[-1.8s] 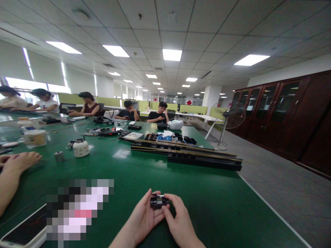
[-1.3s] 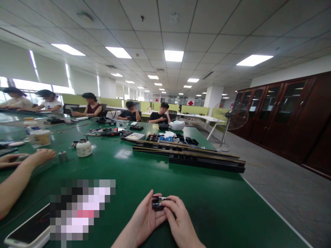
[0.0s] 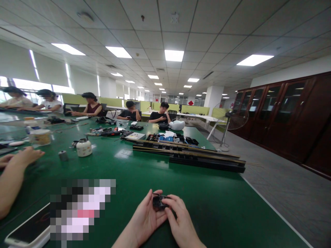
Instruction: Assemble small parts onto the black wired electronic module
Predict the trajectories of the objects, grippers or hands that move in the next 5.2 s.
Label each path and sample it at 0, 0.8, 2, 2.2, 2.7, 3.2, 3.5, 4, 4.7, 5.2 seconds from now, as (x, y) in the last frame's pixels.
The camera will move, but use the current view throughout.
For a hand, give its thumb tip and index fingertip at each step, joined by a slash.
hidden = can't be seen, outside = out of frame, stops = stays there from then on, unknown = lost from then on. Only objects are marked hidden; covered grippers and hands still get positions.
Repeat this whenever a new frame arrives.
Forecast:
right hand: (168, 209)/(162, 202) (169, 212)/(165, 197) (168, 213)/(164, 199) (168, 214)/(164, 200) (167, 214)/(163, 200) (165, 215)/(160, 205) (166, 214)/(160, 207) stops

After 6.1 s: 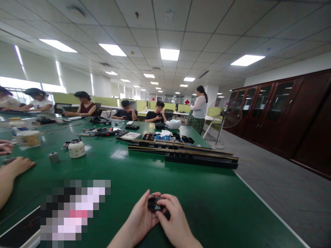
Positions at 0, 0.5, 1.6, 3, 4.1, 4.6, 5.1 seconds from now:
black wired electronic module: (154, 205) (154, 204) (154, 204) (152, 201) (151, 198) (153, 201) (155, 204)
small dark insert part: hidden hidden hidden (162, 201) (176, 193) (161, 202) hidden
left hand: (154, 192)/(159, 195) (153, 192)/(158, 195) (154, 192)/(159, 195) (150, 190)/(154, 190) (148, 187)/(152, 190) (151, 190)/(156, 192) (153, 191)/(158, 195)
right hand: (161, 213)/(156, 205) (161, 212)/(156, 206) (162, 212)/(156, 204) (164, 206)/(160, 200) (175, 196)/(175, 189) (162, 206)/(160, 200) (161, 212)/(156, 205)

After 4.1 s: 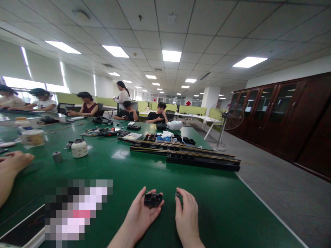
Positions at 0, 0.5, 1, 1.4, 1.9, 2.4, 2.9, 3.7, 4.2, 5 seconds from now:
small dark insert part: (178, 195) (163, 204) hidden hidden hidden hidden hidden hidden hidden hidden
left hand: (150, 188)/(154, 191) (153, 191)/(158, 194) (155, 193)/(160, 196) (154, 193)/(159, 197) (153, 191)/(158, 194) (153, 190)/(159, 192) (153, 191)/(158, 192) (155, 192)/(159, 194) (155, 192)/(160, 196) (157, 195)/(161, 194)
right hand: (177, 198)/(177, 191) (164, 208)/(162, 202) (163, 214)/(158, 206) (163, 214)/(158, 203) (164, 213)/(160, 201) (165, 212)/(161, 199) (165, 211)/(161, 199) (163, 213)/(159, 205) (162, 215)/(159, 207) (165, 209)/(162, 201)

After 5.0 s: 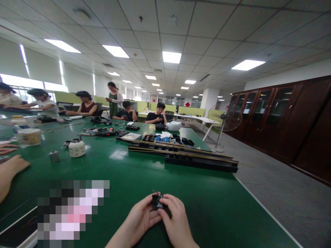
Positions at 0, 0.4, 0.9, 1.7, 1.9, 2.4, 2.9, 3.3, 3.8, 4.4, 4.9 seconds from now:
small dark insert part: hidden hidden hidden hidden hidden hidden (166, 199) (177, 195) (181, 192) (173, 195) (162, 206)
left hand: (155, 196)/(159, 194) (156, 198)/(157, 193) (157, 204)/(159, 190) (154, 197)/(159, 188) (153, 193)/(160, 191) (152, 192)/(161, 191) (148, 190)/(157, 189) (146, 189)/(155, 189) (146, 189)/(153, 190) (147, 189)/(154, 192) (152, 193)/(159, 197)
right hand: (162, 210)/(159, 202) (163, 208)/(160, 200) (164, 207)/(161, 197) (167, 205)/(163, 197) (166, 206)/(161, 199) (164, 208)/(159, 200) (169, 204)/(165, 196) (177, 198)/(174, 190) (182, 197)/(180, 188) (173, 200)/(172, 192) (162, 210)/(159, 203)

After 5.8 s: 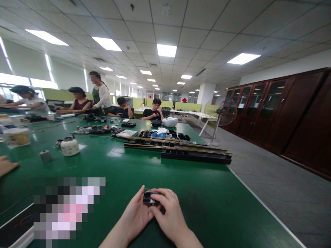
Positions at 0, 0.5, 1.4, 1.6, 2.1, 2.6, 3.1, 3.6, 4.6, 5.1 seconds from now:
black wired electronic module: (150, 199) (149, 199) (149, 197) (150, 197) (150, 197) (151, 195) (151, 194) (152, 195) (154, 193) (153, 199)
left hand: (148, 188)/(154, 191) (148, 189)/(153, 192) (146, 187)/(154, 189) (146, 186)/(154, 188) (146, 185)/(154, 188) (146, 186)/(153, 185) (146, 186)/(151, 187) (147, 187)/(151, 183) (150, 202)/(150, 187) (148, 205)/(150, 189)
right hand: (156, 208)/(150, 197) (155, 205)/(151, 202) (156, 205)/(152, 194) (157, 206)/(152, 193) (157, 204)/(154, 192) (158, 201)/(156, 191) (157, 201)/(156, 191) (159, 200)/(157, 190) (162, 198)/(160, 187) (161, 205)/(158, 191)

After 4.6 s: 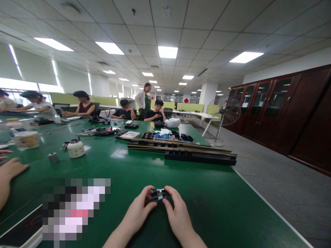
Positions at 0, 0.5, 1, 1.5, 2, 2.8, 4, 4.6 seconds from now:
black wired electronic module: (158, 195) (158, 201) (158, 202) (158, 200) (159, 196) (158, 198) (157, 199) (155, 197)
left hand: (154, 204)/(154, 188) (153, 207)/(154, 190) (152, 207)/(155, 195) (152, 203)/(154, 188) (155, 199)/(155, 184) (156, 203)/(154, 190) (151, 188)/(160, 190) (149, 187)/(156, 188)
right hand: (167, 200)/(164, 189) (165, 208)/(162, 193) (164, 209)/(161, 197) (164, 207)/(162, 193) (165, 203)/(164, 190) (163, 206)/(160, 198) (163, 207)/(157, 200) (169, 198)/(166, 192)

